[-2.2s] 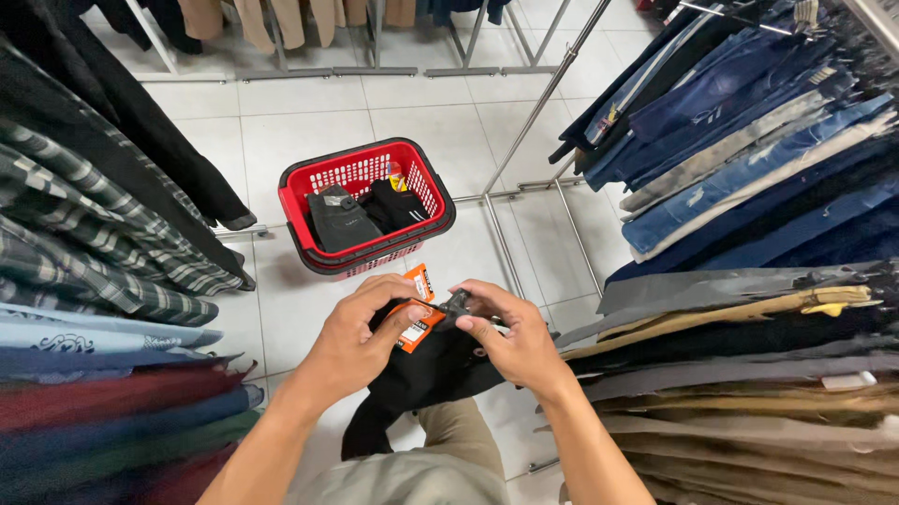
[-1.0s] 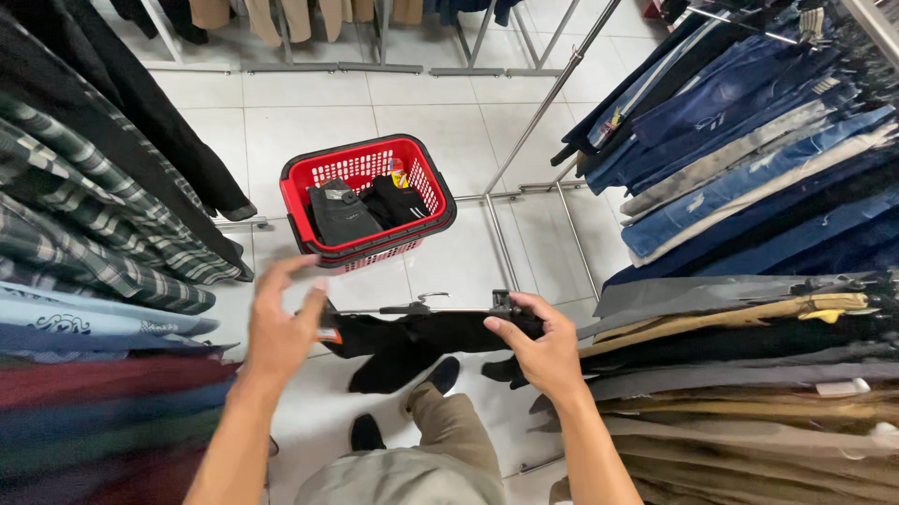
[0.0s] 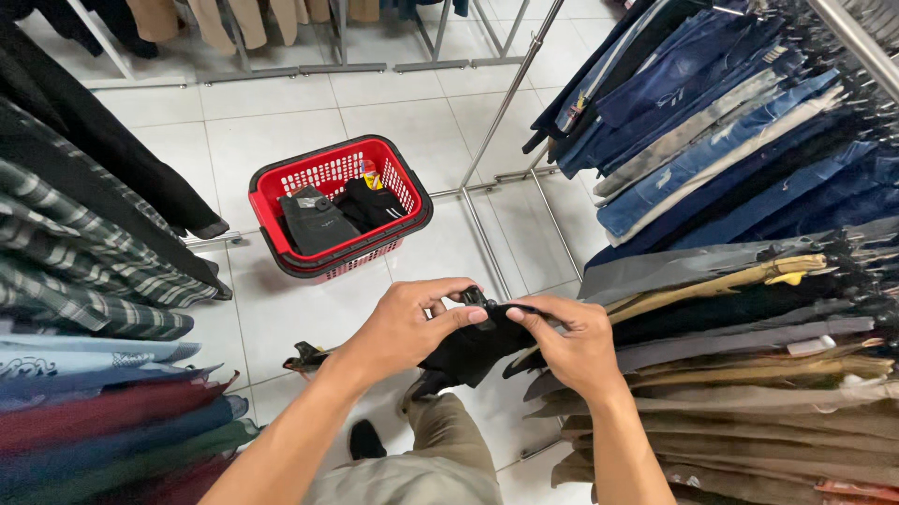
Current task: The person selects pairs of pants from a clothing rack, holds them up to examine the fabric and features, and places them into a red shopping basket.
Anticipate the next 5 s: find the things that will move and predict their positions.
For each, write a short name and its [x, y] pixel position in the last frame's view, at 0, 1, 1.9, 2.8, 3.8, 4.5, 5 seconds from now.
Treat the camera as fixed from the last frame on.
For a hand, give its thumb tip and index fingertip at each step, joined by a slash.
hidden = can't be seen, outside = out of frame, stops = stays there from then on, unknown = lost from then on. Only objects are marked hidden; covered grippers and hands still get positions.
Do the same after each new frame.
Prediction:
black cargo pants on a clip hanger: [471, 348] [448, 332] [460, 346] [448, 306] [671, 131] [683, 36] [664, 10]
left hand: [481, 322]/[480, 302] [401, 298]/[377, 243] [423, 335]/[427, 328] [425, 293]/[408, 308] [643, 90]/[633, 93] outside/[663, 10] outside
right hand: [512, 319]/[508, 315] [532, 311]/[533, 303] [516, 308]/[514, 320] [505, 284]/[519, 279] [848, 176]/[865, 157] [825, 198]/outside unknown

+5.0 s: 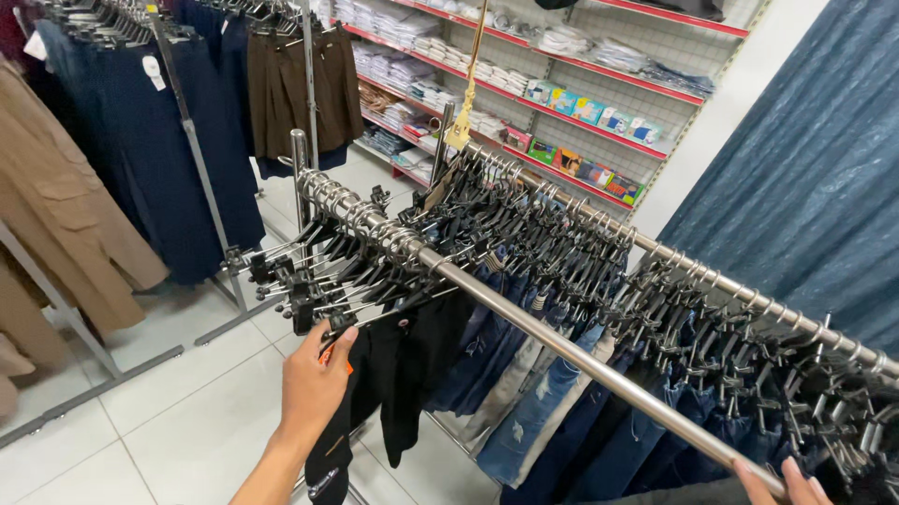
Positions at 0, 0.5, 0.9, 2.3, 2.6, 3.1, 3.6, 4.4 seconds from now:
black cargo pants on a clip hanger: [393, 365] [397, 368] [398, 392] [369, 407] [365, 470] [367, 476] [357, 494] [364, 493]
left hand: [353, 339]/[351, 344] [344, 347]/[333, 344] [358, 388]/[325, 363] outside outside outside outside outside

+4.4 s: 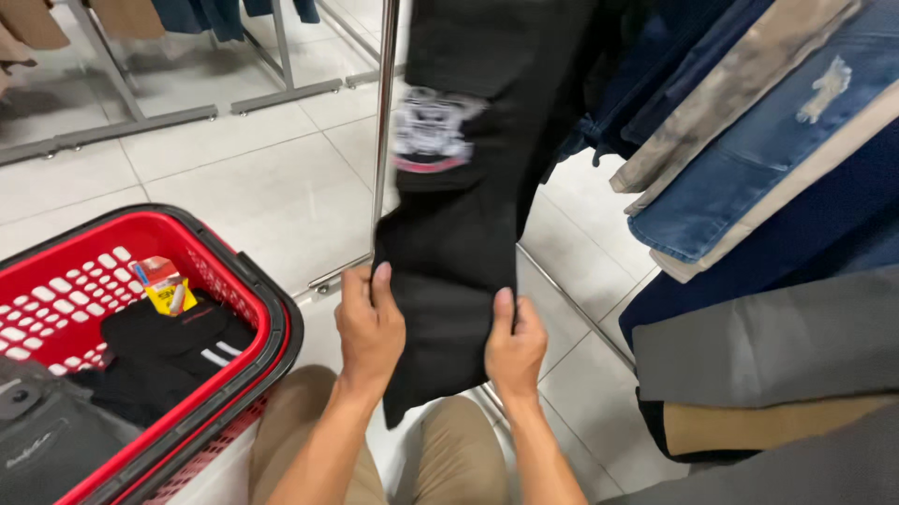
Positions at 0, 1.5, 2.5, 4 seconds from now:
black cargo pants on a clip hanger: [464, 182] [519, 11] outside [519, 43]
left hand: [401, 287]/[399, 297] [419, 180]/[407, 192] [442, 74]/[422, 103] [425, 226]/[427, 218]
right hand: [498, 306]/[494, 335] [541, 213]/[551, 209] [617, 115]/[604, 105] [499, 199]/[496, 198]

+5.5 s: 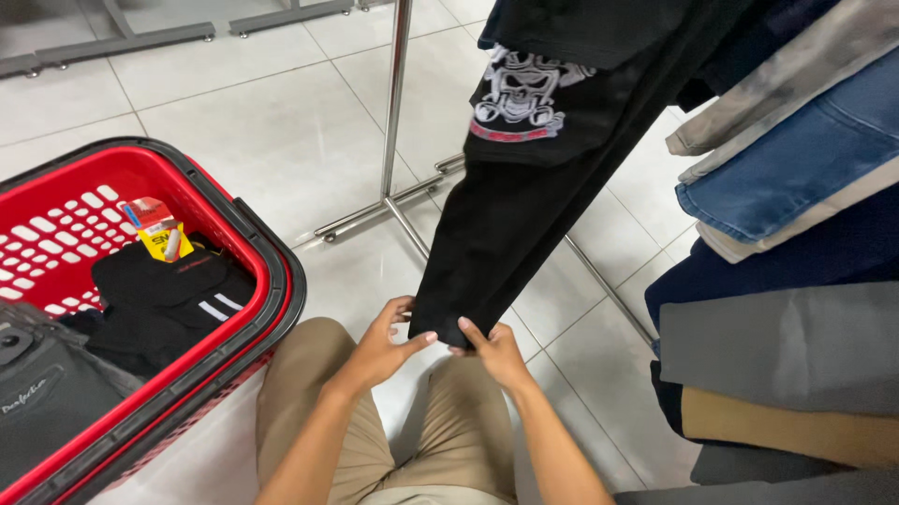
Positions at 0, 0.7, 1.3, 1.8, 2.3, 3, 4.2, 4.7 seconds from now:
black cargo pants on a clip hanger: [541, 140] [475, 131] [510, 78] [546, 117] [596, 161] [646, 158] [730, 41] outside
left hand: [435, 342]/[419, 310] [372, 301]/[378, 303] [552, 194]/[540, 189] [505, 259]/[500, 272] [496, 307]/[495, 319] [525, 287]/[535, 288] [652, 162]/[629, 178] [636, 137]/[630, 123]
right hand: [461, 325]/[456, 334] [480, 370]/[473, 372] [476, 438]/[463, 428] [597, 331]/[581, 325] [574, 337]/[552, 340] [644, 322]/[625, 330] [741, 252]/[706, 267] [757, 246]/[779, 208]

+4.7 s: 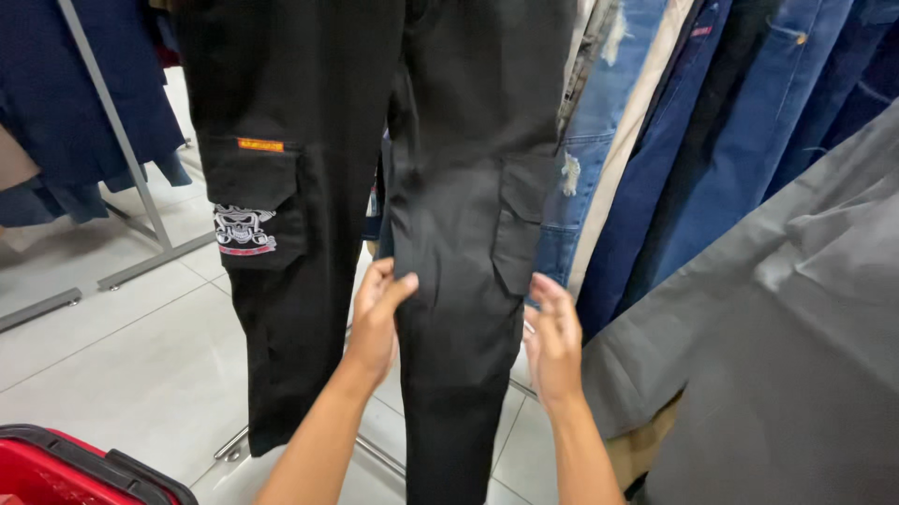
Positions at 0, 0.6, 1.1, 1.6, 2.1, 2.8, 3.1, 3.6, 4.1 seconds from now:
black cargo pants on a clip hanger: [421, 182] [445, 160] [427, 160] [436, 123] [420, 108] [429, 89] [418, 128] [421, 237] [428, 304]
left hand: [419, 281]/[417, 273] [416, 254]/[410, 252] [405, 218]/[407, 214] [443, 147]/[443, 163] [434, 142]/[438, 155] [434, 141]/[437, 162] [431, 240]/[427, 239] [421, 375]/[421, 375] [412, 469]/[412, 468]
right hand: [537, 316]/[540, 288] [560, 268]/[542, 291] [558, 251]/[557, 247] [561, 166]/[548, 186] [550, 147]/[537, 181] [548, 129]/[543, 163] [490, 226]/[492, 234] [470, 368]/[469, 383] [452, 471]/[450, 493]

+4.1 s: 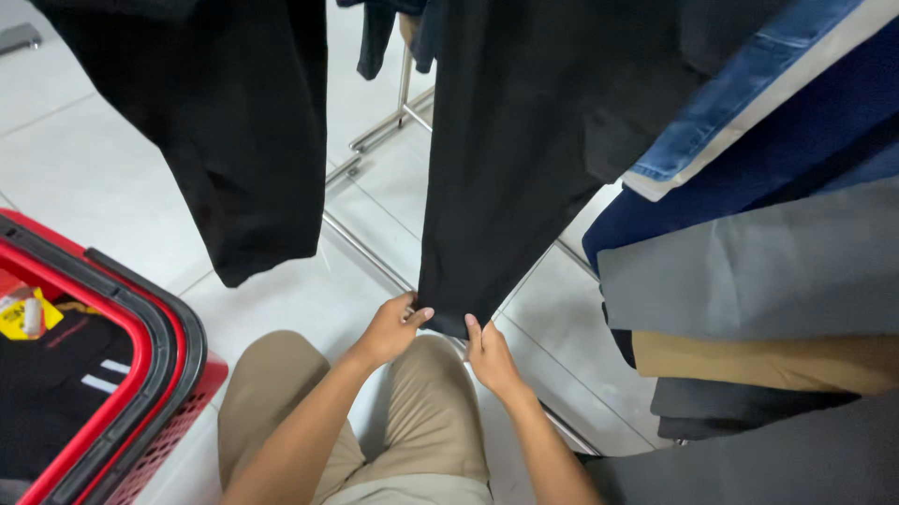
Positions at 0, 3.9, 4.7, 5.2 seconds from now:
right hand: [473, 327]/[467, 344] [792, 393]/[629, 343] unknown

